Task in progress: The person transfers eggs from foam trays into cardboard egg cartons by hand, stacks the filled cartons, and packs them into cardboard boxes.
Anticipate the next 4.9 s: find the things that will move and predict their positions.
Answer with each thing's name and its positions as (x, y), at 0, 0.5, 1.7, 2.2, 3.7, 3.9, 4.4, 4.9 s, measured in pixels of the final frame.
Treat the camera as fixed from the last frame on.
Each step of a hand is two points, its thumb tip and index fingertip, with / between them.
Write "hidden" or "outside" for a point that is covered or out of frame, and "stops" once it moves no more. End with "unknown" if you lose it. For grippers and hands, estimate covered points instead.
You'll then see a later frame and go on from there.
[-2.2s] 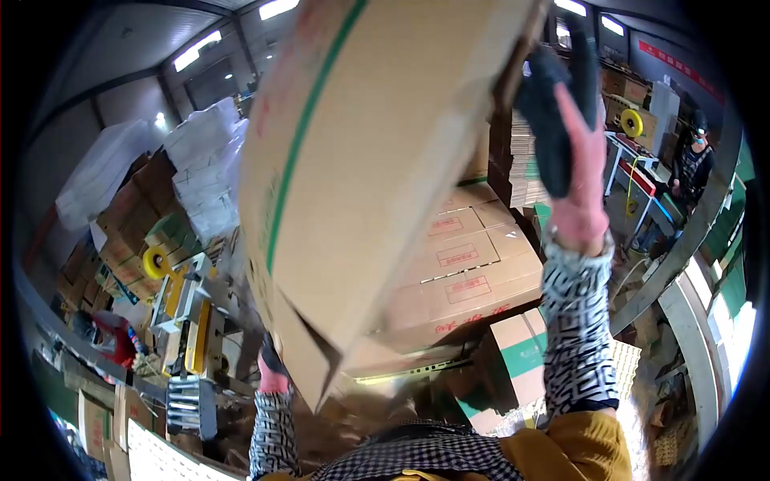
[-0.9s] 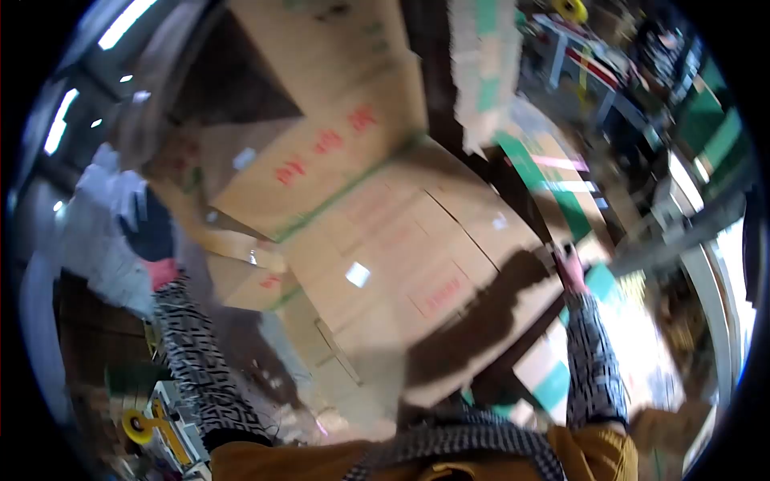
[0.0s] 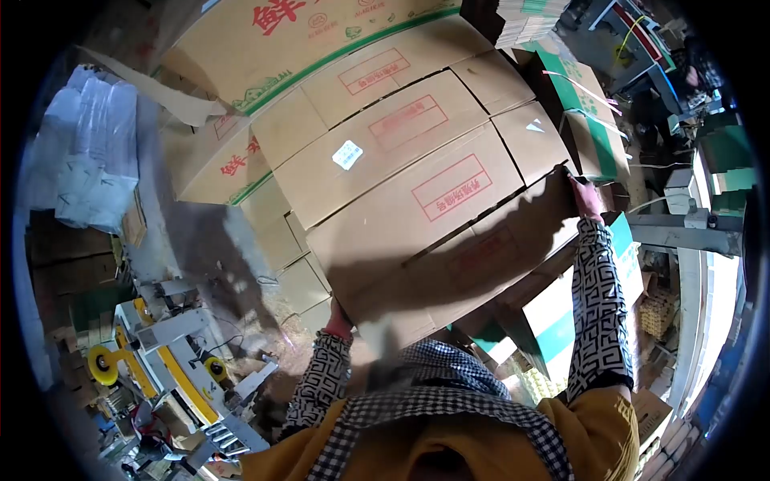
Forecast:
brown cardboard egg box with red stamps: (463, 228) (387, 314) (411, 347) (566, 444) (574, 454) (581, 447) (590, 432) (592, 436)
left hand: (337, 284)/(353, 278) (280, 322)/(292, 319) (384, 305)/(385, 298) (540, 424)/(532, 416) (607, 416)/(602, 418) (598, 414)/(594, 417) (596, 419)/(592, 416) (593, 445)/(597, 437)
right hand: (566, 174)/(579, 183) (515, 280)/(517, 279) (583, 434)/(590, 403) outside outside (588, 477)/(590, 473) (601, 448)/(600, 446) (596, 442)/(604, 434)

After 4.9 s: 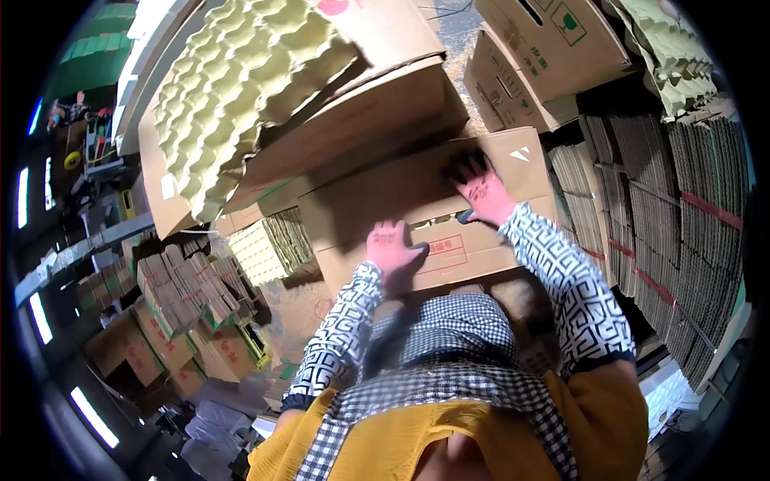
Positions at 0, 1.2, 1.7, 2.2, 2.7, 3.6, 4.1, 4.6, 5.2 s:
brown cardboard egg box with red stamps: (427, 222) (444, 216) stops
empty yellow pulp egg tray: hidden (344, 249) (245, 320) (231, 342) (202, 300) (205, 265) hidden hidden hidden
empty yellow pulp egg tray: hidden (455, 215) (234, 404) (208, 397) (200, 298) (205, 264) hidden hidden hidden
left hand: (423, 251)/(403, 231) (328, 254)/(327, 254) (234, 275)/(248, 265) (246, 316)/(254, 299) (210, 314)/(213, 309) (248, 291)/(250, 278) (381, 187)/(384, 169) (382, 187)/(385, 174) (387, 181)/(388, 175)
right hand: (463, 214)/(456, 177) (485, 235)/(485, 219) (368, 414)/(351, 405) (306, 404)/(298, 397) (234, 350)/(224, 339) (312, 269)/(319, 249) (433, 283)/(428, 264) (425, 262)/(418, 249) (440, 269)/(431, 256)

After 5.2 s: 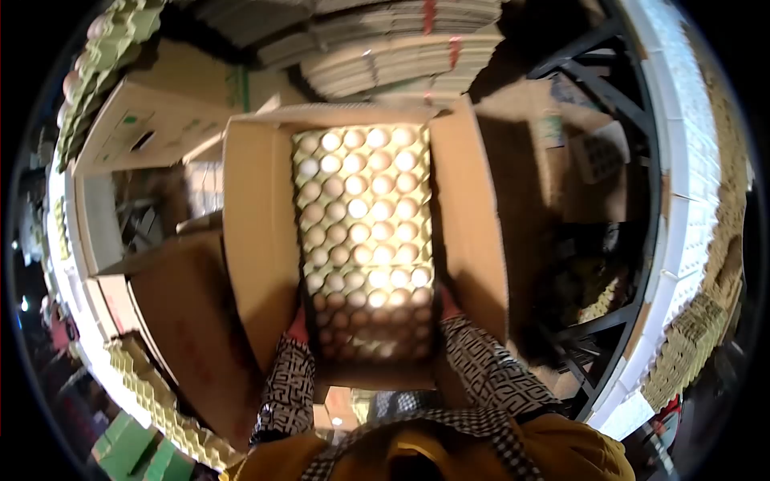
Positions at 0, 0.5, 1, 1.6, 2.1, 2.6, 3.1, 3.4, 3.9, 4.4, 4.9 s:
stack of yellow pulp trays with eggs: (371, 313) (371, 313) (364, 340) (402, 410) (748, 252) hidden (713, 126) stops
left hand: (323, 296)/(322, 290) (321, 285)/(327, 283) (284, 319)/(292, 311) (275, 435)/(290, 390) unknown
right hand: (430, 275)/(412, 280) (425, 271)/(407, 278) (441, 306)/(411, 302) (561, 375)/(523, 369) (745, 276)/(746, 253) unknown

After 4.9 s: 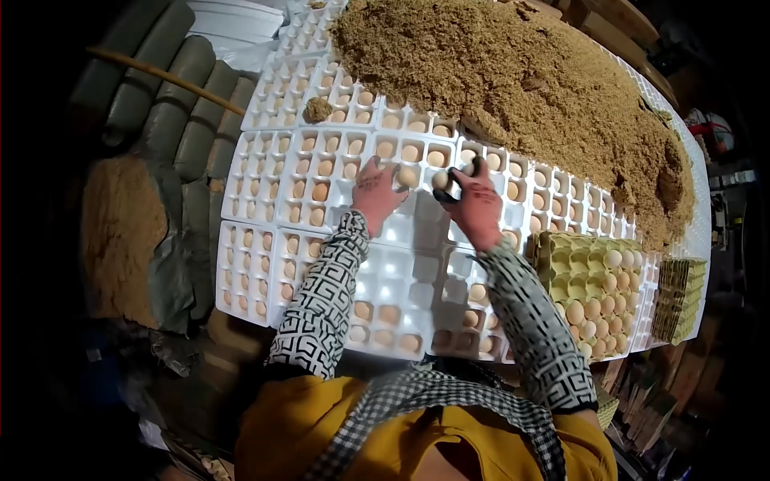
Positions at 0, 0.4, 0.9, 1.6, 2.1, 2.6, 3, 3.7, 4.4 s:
left hand: (405, 190)/(393, 164) (377, 188)/(376, 169) (557, 235)/(564, 210) (640, 248)/(630, 241) (621, 255)/(616, 247) (480, 185)/(464, 163) (469, 204)/(472, 185) (628, 299)/(633, 274) (619, 332)/(623, 306)
right hand: (446, 198)/(457, 176) (407, 212)/(399, 197) (645, 281)/(651, 272) (629, 287)/(638, 285) (639, 266)/(645, 250) (613, 231)/(624, 214) (475, 200)/(487, 183) (663, 302)/(669, 286) (637, 316)/(644, 294)

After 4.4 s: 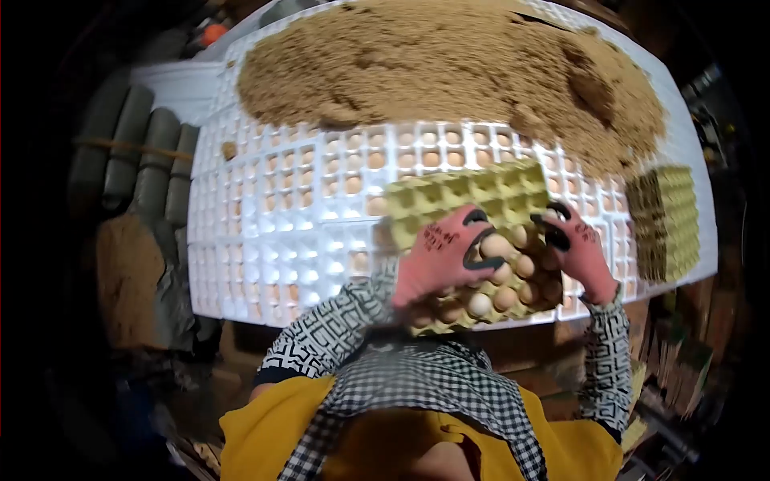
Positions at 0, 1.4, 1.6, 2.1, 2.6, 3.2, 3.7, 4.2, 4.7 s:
white egg: (479, 304) (479, 304) (479, 304) (479, 304) (479, 304) (479, 304) (479, 304) (479, 304) (423, 274)
left hand: (487, 265)/(483, 230) (310, 235)/(303, 217) (345, 255)/(344, 226) (370, 252)/(380, 230) (368, 297)/(357, 268) (254, 234)/(244, 222) (328, 264)/(325, 242) (421, 263)/(429, 247) (402, 293)/(393, 258)
right hand: (552, 247)/(550, 214) (337, 259)/(336, 231) (441, 251)/(455, 220) (441, 270)/(449, 240) (449, 272)/(441, 242) (274, 235)/(270, 221) (463, 284)/(463, 254) (519, 288)/(518, 259) (536, 271)/(529, 238)

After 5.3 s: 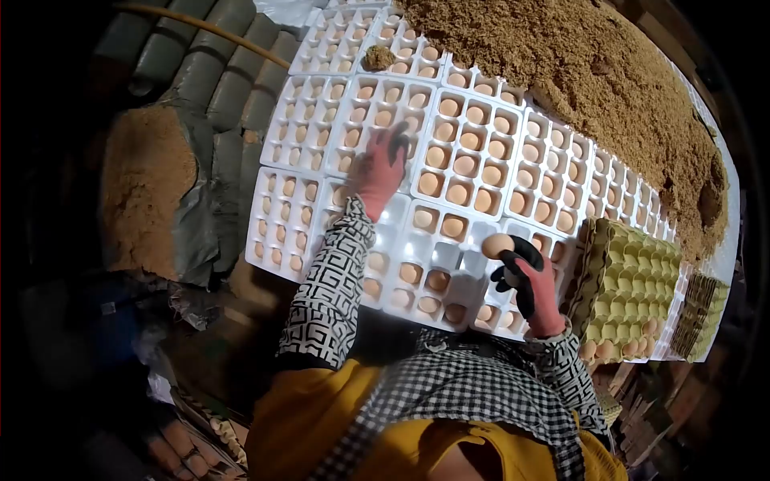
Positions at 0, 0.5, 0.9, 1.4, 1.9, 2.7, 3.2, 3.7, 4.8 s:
light brown egg: (497, 247) (471, 254) (517, 252) (485, 235) (485, 235) hidden hidden hidden hidden
light brown egg: (588, 350) (588, 350) (588, 350) (588, 350) (588, 350) (588, 350) (588, 350) (588, 350) (461, 269)
left hand: (400, 146)/(397, 127) (402, 180)/(406, 176) (403, 194)/(395, 176) (400, 187)/(395, 178) (394, 193)/(401, 176) (390, 167)/(397, 144) (383, 181)/(394, 166) (446, 228)/(457, 205) (482, 295)/(465, 265)
right hand: (510, 256)/(502, 243) (483, 262)/(476, 252) (523, 263)/(519, 249) (505, 253)/(510, 234) (506, 254)/(520, 226) (399, 202)/(395, 185) (403, 215)/(405, 184) (628, 343)/(648, 328) (626, 353)/(640, 327)

